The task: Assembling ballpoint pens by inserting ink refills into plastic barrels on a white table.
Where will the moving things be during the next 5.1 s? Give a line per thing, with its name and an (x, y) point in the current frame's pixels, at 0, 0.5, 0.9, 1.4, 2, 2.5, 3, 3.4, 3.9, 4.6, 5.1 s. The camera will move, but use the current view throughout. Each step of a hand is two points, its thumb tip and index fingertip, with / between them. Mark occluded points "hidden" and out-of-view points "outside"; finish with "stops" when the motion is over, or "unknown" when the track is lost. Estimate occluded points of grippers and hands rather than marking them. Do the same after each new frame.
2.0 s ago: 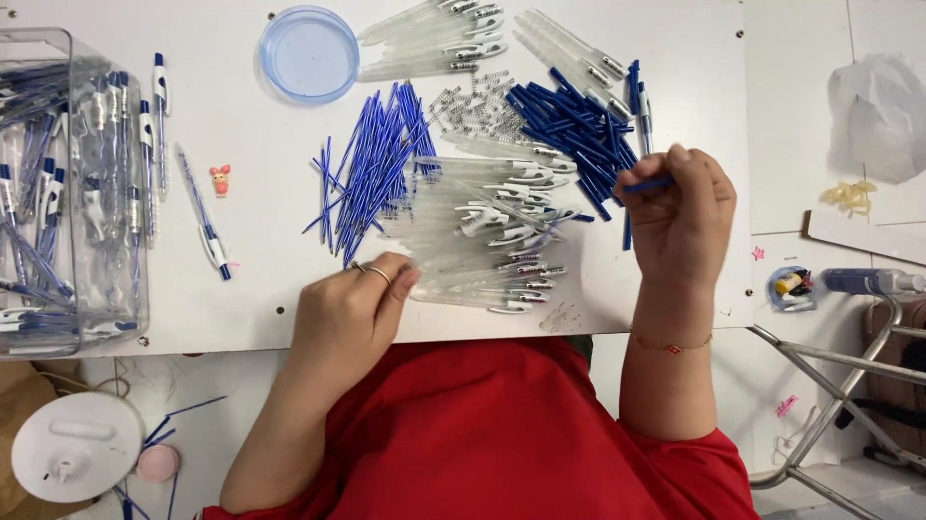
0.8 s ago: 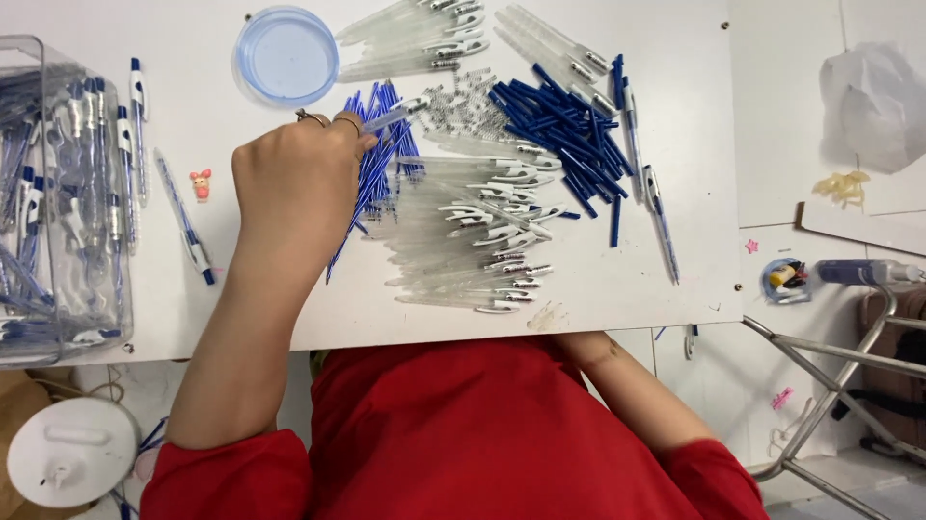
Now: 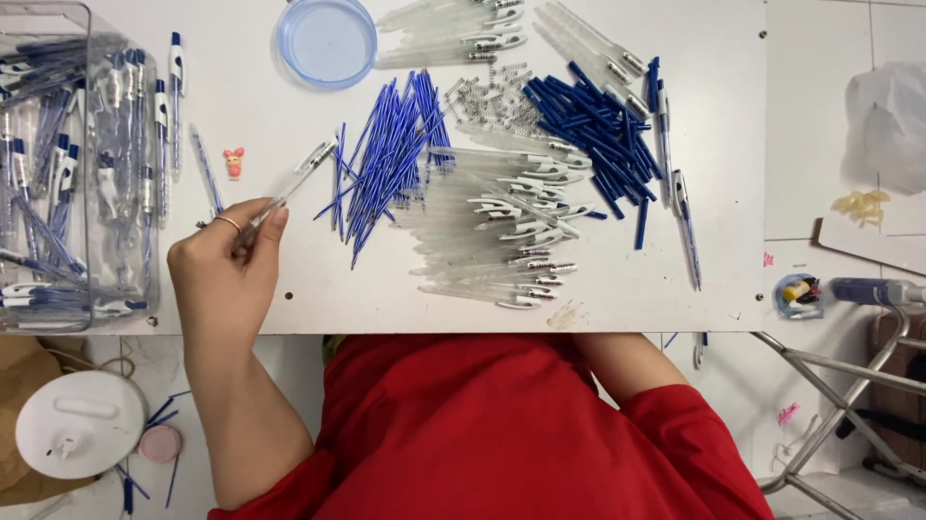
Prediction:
clear pen barrel with white clip: (292, 183) (313, 191) (307, 188) (303, 199) hidden hidden hidden hidden hidden hidden hidden
clear ballpoint pen with white clip: (211, 188) (211, 188) (211, 188) (211, 188) (211, 188) (211, 188) (223, 193) (413, 262) (215, 203) (365, 132) (371, 152)
thin blue ink refill: hidden hidden hidden hidden hidden hidden hidden hidden (425, 251) (523, 148) hidden
dark blue plastic tube: hidden hidden hidden hidden hidden hidden hidden hidden (468, 283) (578, 179) (616, 169)
dark blue plastic tube: hidden hidden (490, 264) (505, 216) hidden hidden hidden hidden hidden hidden hidden
left hand: (275, 210)/(275, 206) (308, 220)/(300, 209) (296, 220)/(289, 210) (290, 229)/(289, 225) (410, 231)/(411, 212) (340, 201)/(311, 175) (227, 213)/(219, 221) (420, 286)/(442, 286) (246, 217)/(260, 212) (374, 147)/(360, 138) (375, 171)/(364, 159)
right hand: (550, 364)/(536, 341) (558, 376)/(553, 364) (503, 312)/(519, 327) (483, 202)/(473, 175) (624, 168)/(638, 145) (622, 211)/(625, 192) (609, 227)/(610, 212) (462, 337)/(447, 325) (484, 306)/(475, 325) (608, 190)/(588, 214) (629, 165)/(617, 166)

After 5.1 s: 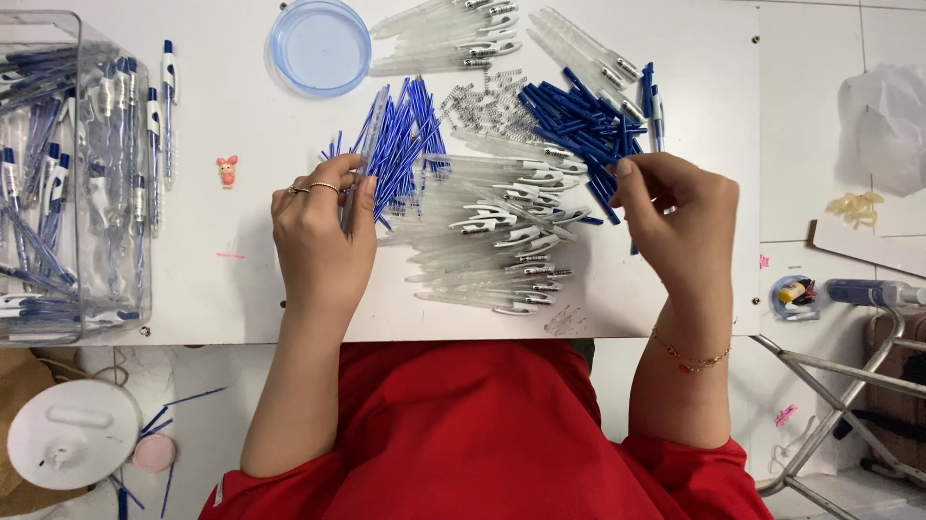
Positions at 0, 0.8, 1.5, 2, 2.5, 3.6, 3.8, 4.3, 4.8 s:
clear ballpoint pen with white clip: (366, 156) (349, 156) (337, 162) (328, 168) (326, 168) (268, 190) (328, 209) (198, 214) (379, 235)
thin blue ink refill: hidden hidden (481, 82) (448, 83) (451, 50) (515, 87) (449, 202) (228, 211) (316, 192)
dark blue plastic tube: (613, 170) (512, 91) (431, 27) (409, 54) (416, 22) (509, 33) (420, 192) (257, 213) (416, 254)
left hand: (371, 175)/(359, 163) (348, 189)/(341, 172) (338, 196)/(330, 180) (330, 201)/(320, 185) (326, 201)/(317, 185) (300, 212)/(301, 208) (374, 230)/(348, 211) (255, 202)/(288, 207) (408, 231)/(415, 286)
right hand: (626, 167)/(614, 167) (594, 92)/(586, 93) (531, 99)/(536, 104) (469, 105)/(482, 98) (481, 75)/(477, 76) (525, 136)/(521, 134) (475, 208)/(463, 206) (430, 209)/(434, 210) (428, 251)/(409, 232)

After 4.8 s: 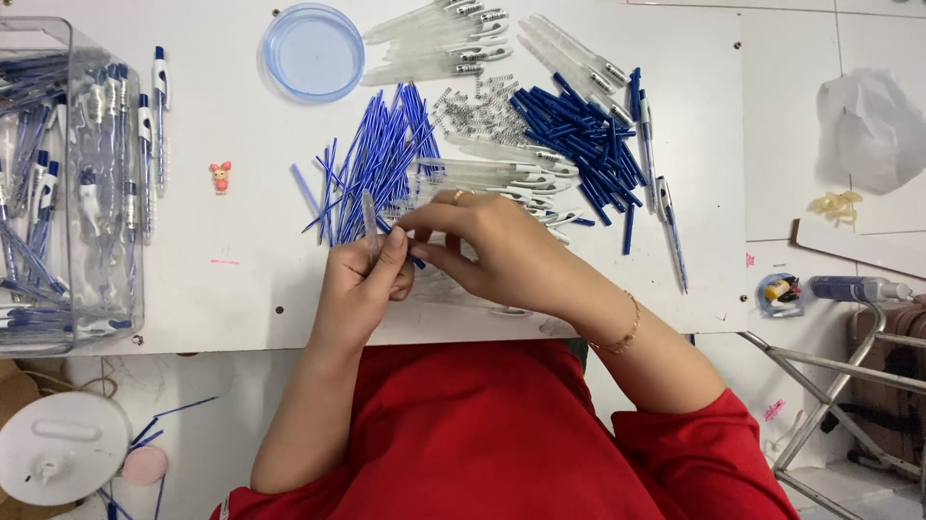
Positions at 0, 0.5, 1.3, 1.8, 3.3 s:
thin blue ink refill: (307, 192) (265, 220) hidden hidden hidden
dark blue plastic tube: (408, 253) (456, 230) hidden hidden hidden
left hand: (400, 231)/(407, 285) (335, 241)/(336, 240) (374, 200)/(318, 163) (356, 178)/(332, 150) (465, 237)/(469, 215)
right hand: (420, 248)/(401, 230) (464, 237)/(458, 225) (653, 166)/(650, 172) (645, 181)/(640, 187) (514, 238)/(505, 225)

